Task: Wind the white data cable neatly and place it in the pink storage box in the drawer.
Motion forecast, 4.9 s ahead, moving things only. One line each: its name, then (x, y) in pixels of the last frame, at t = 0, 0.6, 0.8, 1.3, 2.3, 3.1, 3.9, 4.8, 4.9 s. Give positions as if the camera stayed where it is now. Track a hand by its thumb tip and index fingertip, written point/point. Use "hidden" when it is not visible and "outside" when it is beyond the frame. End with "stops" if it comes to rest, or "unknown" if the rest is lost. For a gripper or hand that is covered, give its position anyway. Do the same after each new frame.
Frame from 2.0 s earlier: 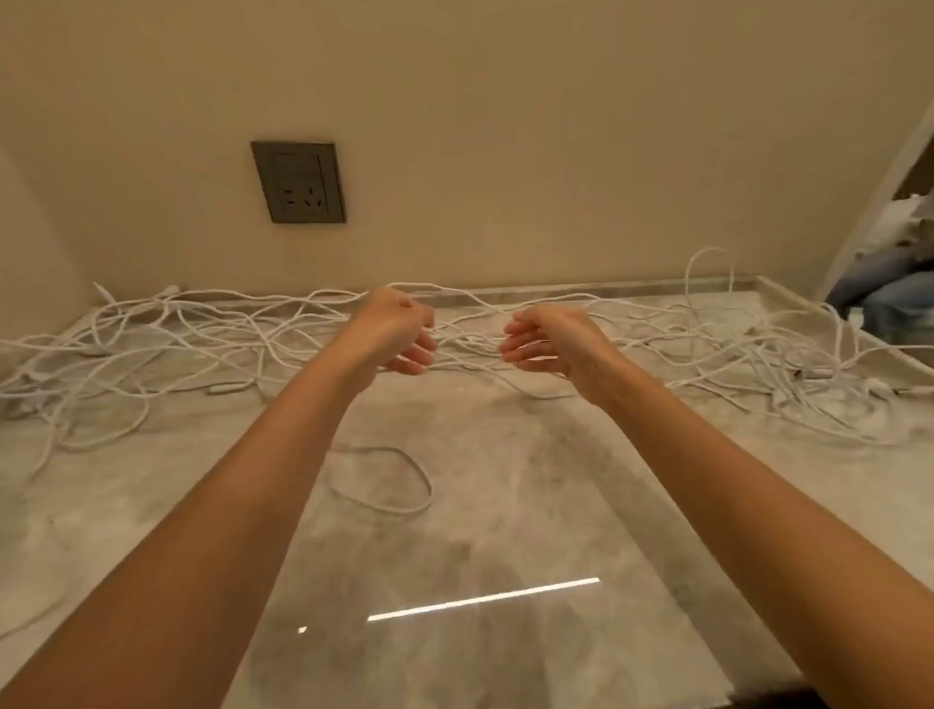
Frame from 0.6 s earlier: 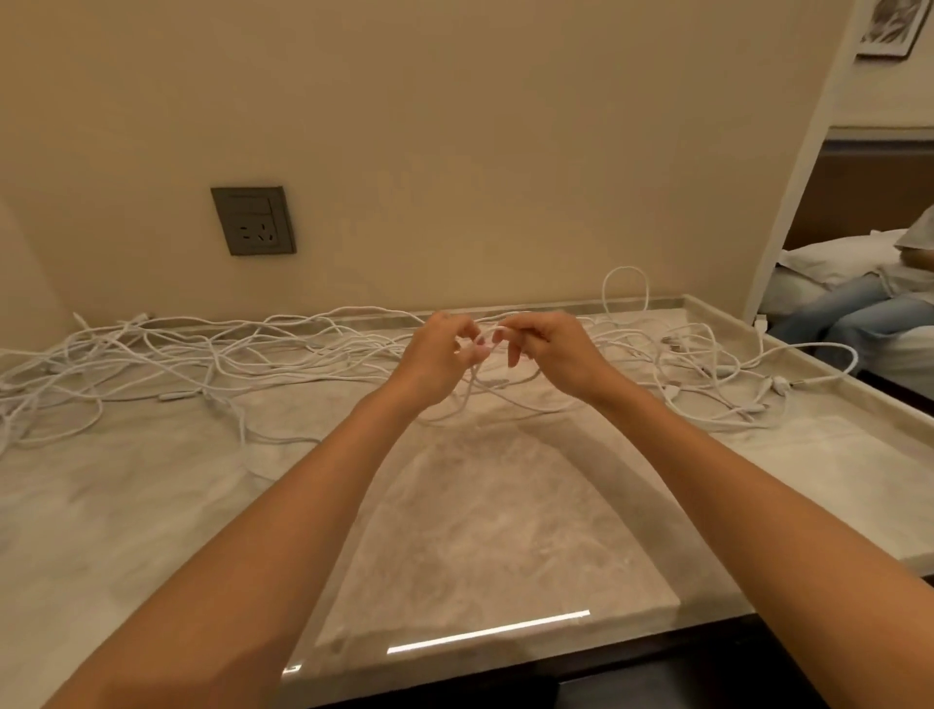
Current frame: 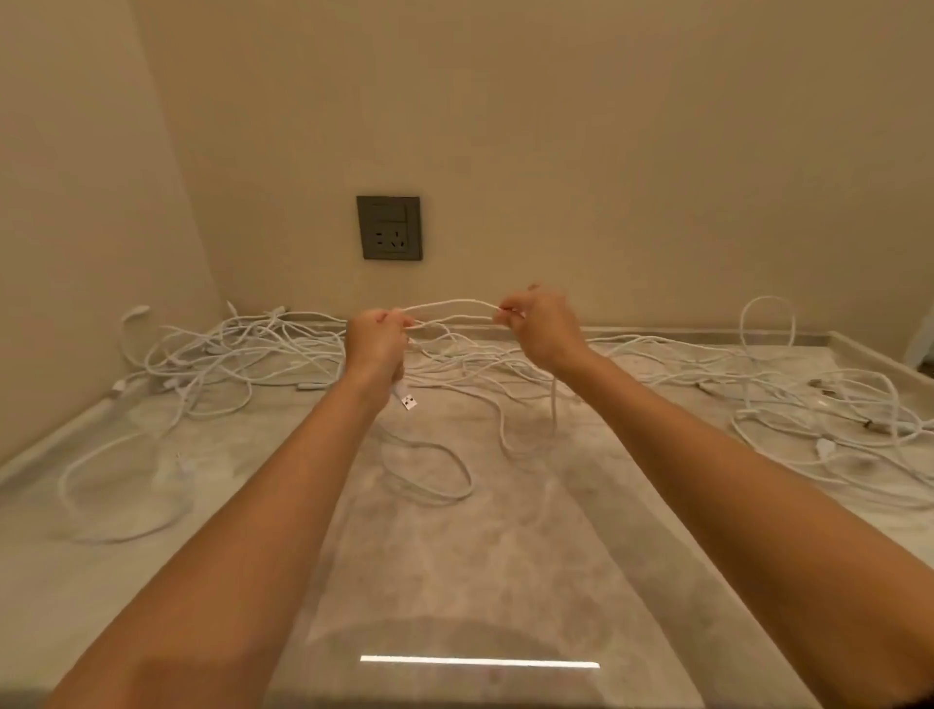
white data cable: (455, 304) (332, 325) (341, 297) (413, 300) (504, 394) (448, 346) (509, 380) (466, 359) (484, 356)
left hand: (395, 322)/(412, 327) (320, 281)/(338, 269) (343, 277)/(338, 281) (391, 297)/(383, 323) (480, 408)/(455, 412) (438, 301)/(433, 338) (497, 403)/(479, 422) (437, 304)/(436, 344) (448, 330)/(449, 365)
right hand: (503, 308)/(496, 312) (333, 345)/(334, 347) (332, 329)/(335, 335) (434, 312)/(436, 326) (599, 301)/(563, 300) (472, 314)/(475, 401) (591, 291)/(537, 334) (485, 301)/(469, 404) (496, 289)/(471, 390)

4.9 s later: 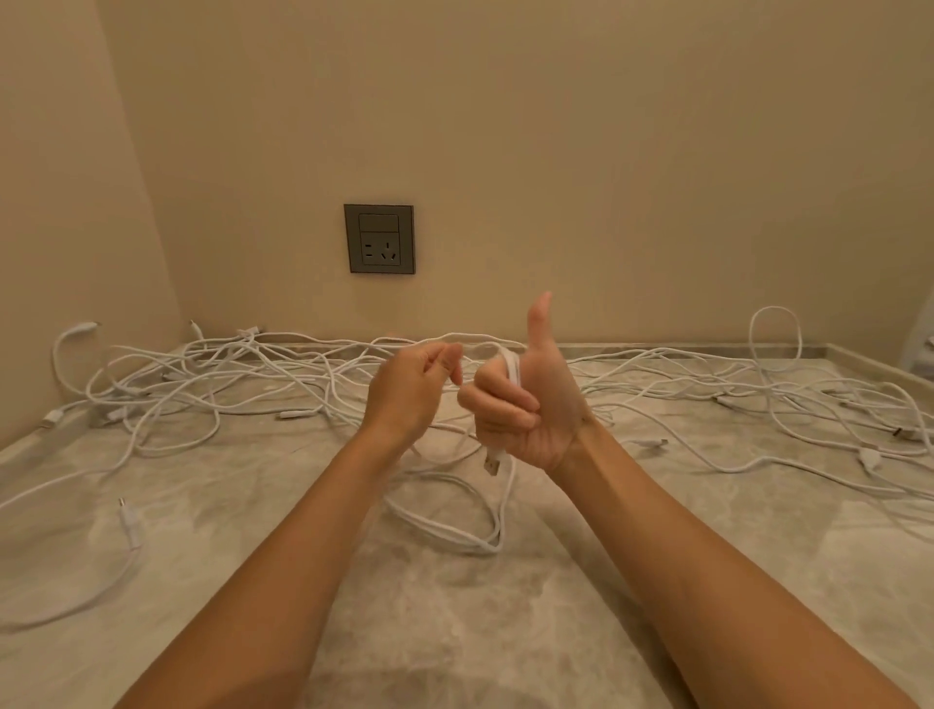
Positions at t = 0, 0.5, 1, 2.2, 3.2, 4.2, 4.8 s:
white data cable: (509, 365) (573, 362) (523, 384) (590, 372) (533, 395) (515, 401) (569, 381)
left hand: (462, 340)/(464, 380) (549, 422)/(525, 458) (502, 353)/(477, 354) (555, 427)/(516, 445) (488, 363)/(477, 389) (500, 325)/(485, 356) (499, 442)/(506, 459)
right hand: (524, 286)/(508, 401) (669, 290)/(580, 307) (528, 298)/(505, 401) (670, 301)/(604, 328) (570, 287)/(497, 345) (523, 317)/(524, 428) (659, 318)/(597, 344)

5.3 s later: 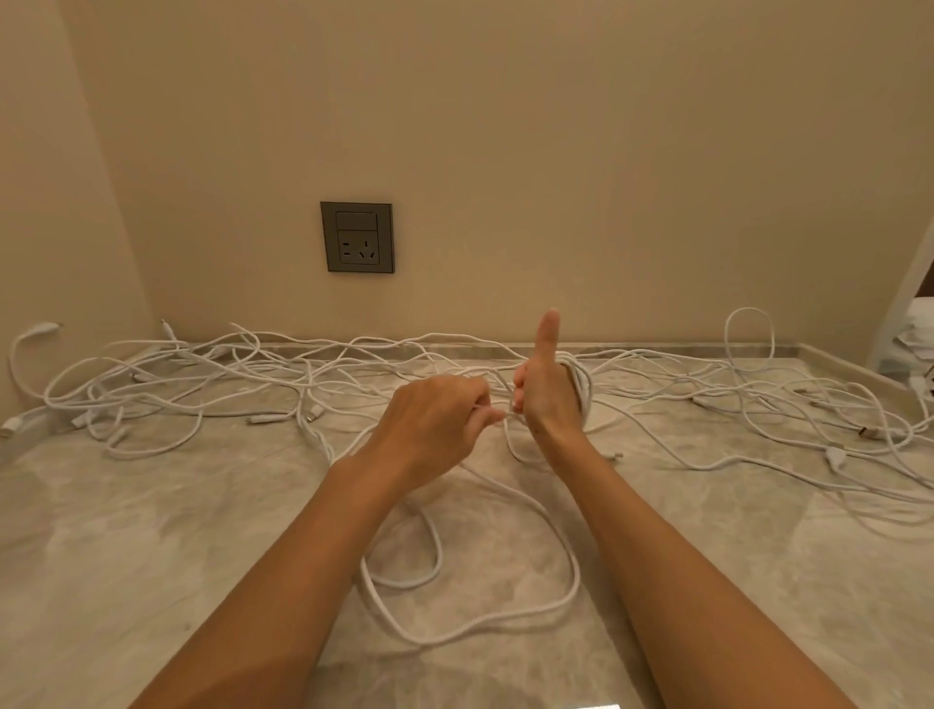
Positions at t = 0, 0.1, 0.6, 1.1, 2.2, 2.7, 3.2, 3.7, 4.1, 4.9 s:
white data cable: (575, 380) (574, 385) (498, 394) (549, 394) (466, 392) (464, 408) (471, 404) (442, 380) (445, 380) (463, 364)
left hand: (506, 395)/(483, 404) (488, 379)/(469, 406) (479, 344)/(469, 381) (463, 382)/(460, 404) (453, 320)/(479, 379) (437, 335)/(431, 375) (491, 367)/(471, 399) (428, 339)/(426, 351) (417, 346)/(425, 377) (421, 385)/(429, 410)
right hand: (551, 310)/(517, 387) (545, 312)/(517, 396) (502, 318)/(489, 426) (652, 344)/(560, 302) unknown

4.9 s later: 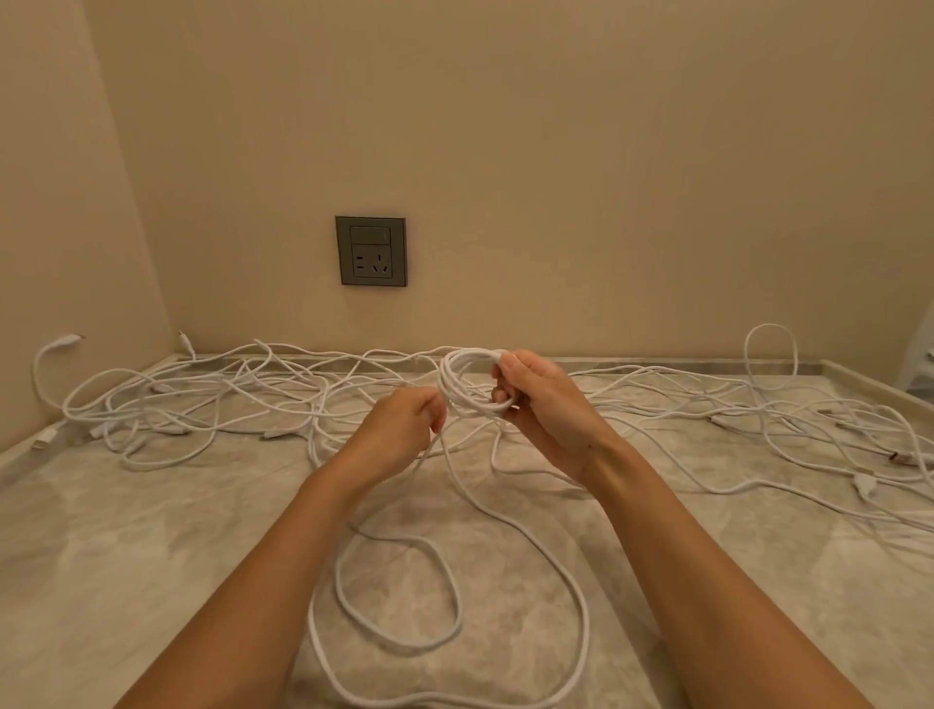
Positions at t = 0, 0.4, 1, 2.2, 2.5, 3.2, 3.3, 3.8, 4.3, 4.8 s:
white data cable: (473, 382) (509, 376) (472, 407) (498, 381) (495, 398) (446, 449) (448, 449) (457, 436) (466, 435) (482, 421)
left hand: (431, 401)/(438, 427) (494, 422)/(480, 439) (470, 367)/(462, 381) (476, 419)/(470, 441) (487, 418)/(470, 424) (465, 374)/(421, 407) (463, 374)/(423, 411) (454, 372)/(459, 402) (448, 410)/(461, 412) (457, 409)/(473, 419)
right hand: (498, 353)/(494, 374) (536, 361)/(527, 376) (468, 391)/(468, 402) (517, 370)/(507, 378) (498, 386)/(501, 403) (451, 417)/(445, 433) (447, 416)/(443, 441) (460, 410)/(458, 430) (469, 409)/(466, 429) (465, 388)/(458, 398)

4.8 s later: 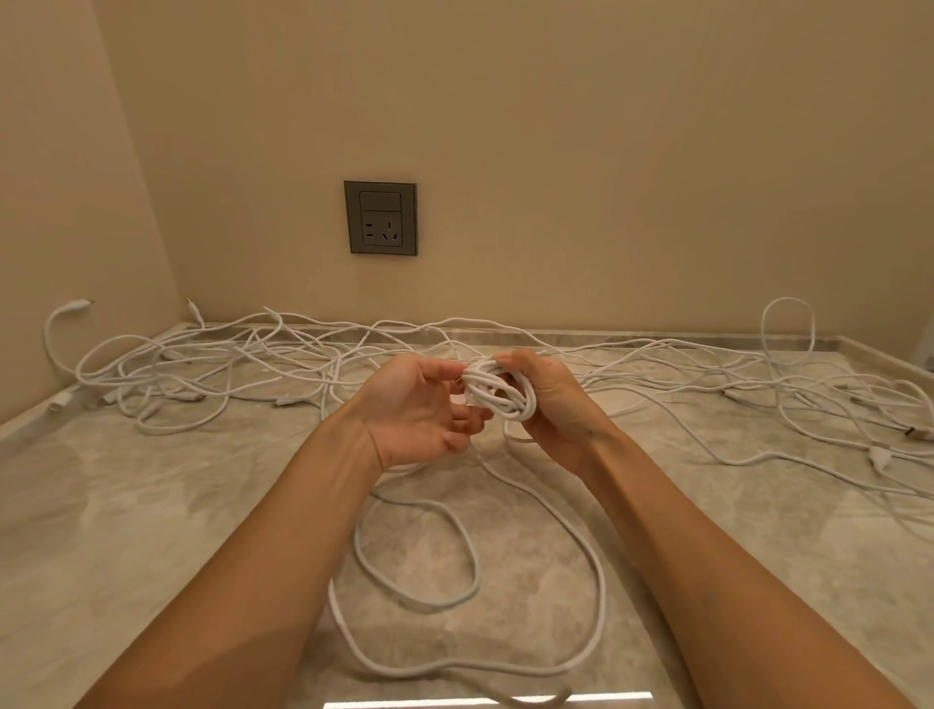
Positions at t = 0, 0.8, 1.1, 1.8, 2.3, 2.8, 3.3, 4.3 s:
white data cable: (498, 389) (498, 366) (491, 379) (482, 382) (489, 383) (478, 389) (465, 384) (486, 367)
left hand: (473, 376)/(489, 387) (479, 349)/(485, 356) (479, 374)/(483, 389) (470, 375)/(457, 380) (469, 348)/(471, 363) (443, 372)/(458, 366) (451, 345)/(446, 380) (481, 343)/(476, 344)
right hand: (481, 356)/(473, 367) (531, 310)/(458, 345) (495, 324)/(456, 365) (486, 328)/(461, 373) (502, 322)/(473, 369) (507, 326)/(476, 368) (455, 362)/(461, 343) (491, 365)/(503, 339)

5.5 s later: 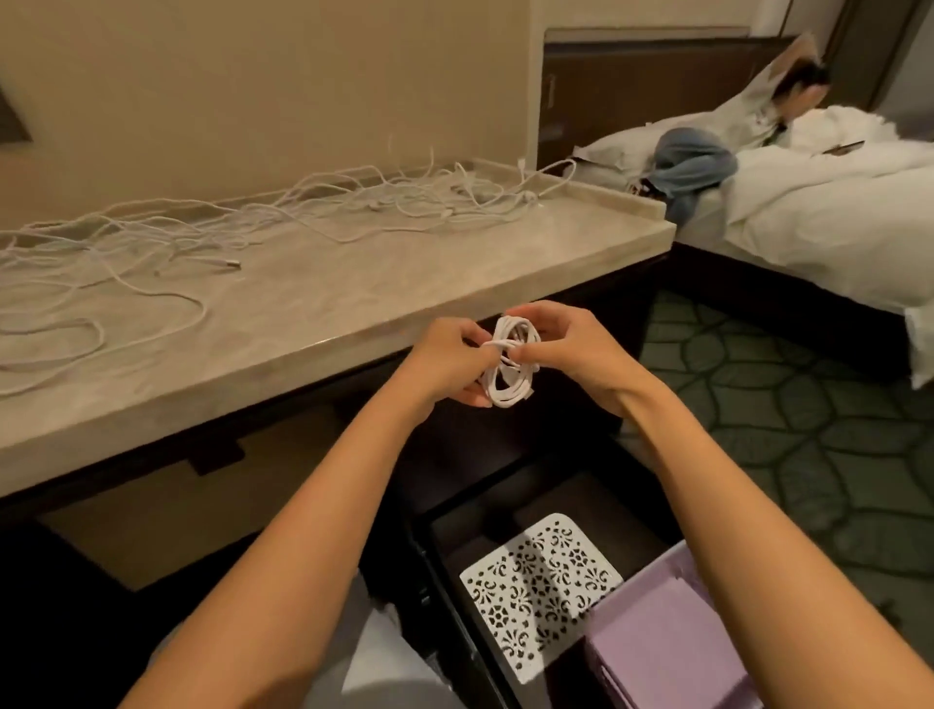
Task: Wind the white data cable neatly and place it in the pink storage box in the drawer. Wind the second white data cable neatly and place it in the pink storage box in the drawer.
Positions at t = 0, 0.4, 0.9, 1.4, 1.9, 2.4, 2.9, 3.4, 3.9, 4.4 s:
white data cable: (509, 361) (610, 497) (644, 628) (618, 649) (625, 662) (625, 662) hidden hidden hidden hidden
white data cable: (124, 284) (124, 284) (124, 284) (124, 284) (124, 284) (124, 284) (124, 284) (124, 284) (151, 237) (104, 163)
left hand: (500, 349)/(500, 348) (601, 496)/(604, 495) (617, 597)/(623, 602) (603, 600)/(611, 615) (611, 570)/(621, 572) (599, 333)/(607, 346) (282, 224)/(301, 243) (135, 261)/(151, 246) (155, 249)/(153, 250) (86, 184)/(73, 210)
right hand: (505, 357)/(499, 321) (611, 499)/(606, 473) (649, 636)/(657, 622) (620, 631)/(630, 634) (657, 614)/(658, 621) (646, 361)/(638, 370) (361, 198)/(351, 211) (199, 260)/(196, 259) (168, 246)/(174, 259) (173, 174)/(181, 193)

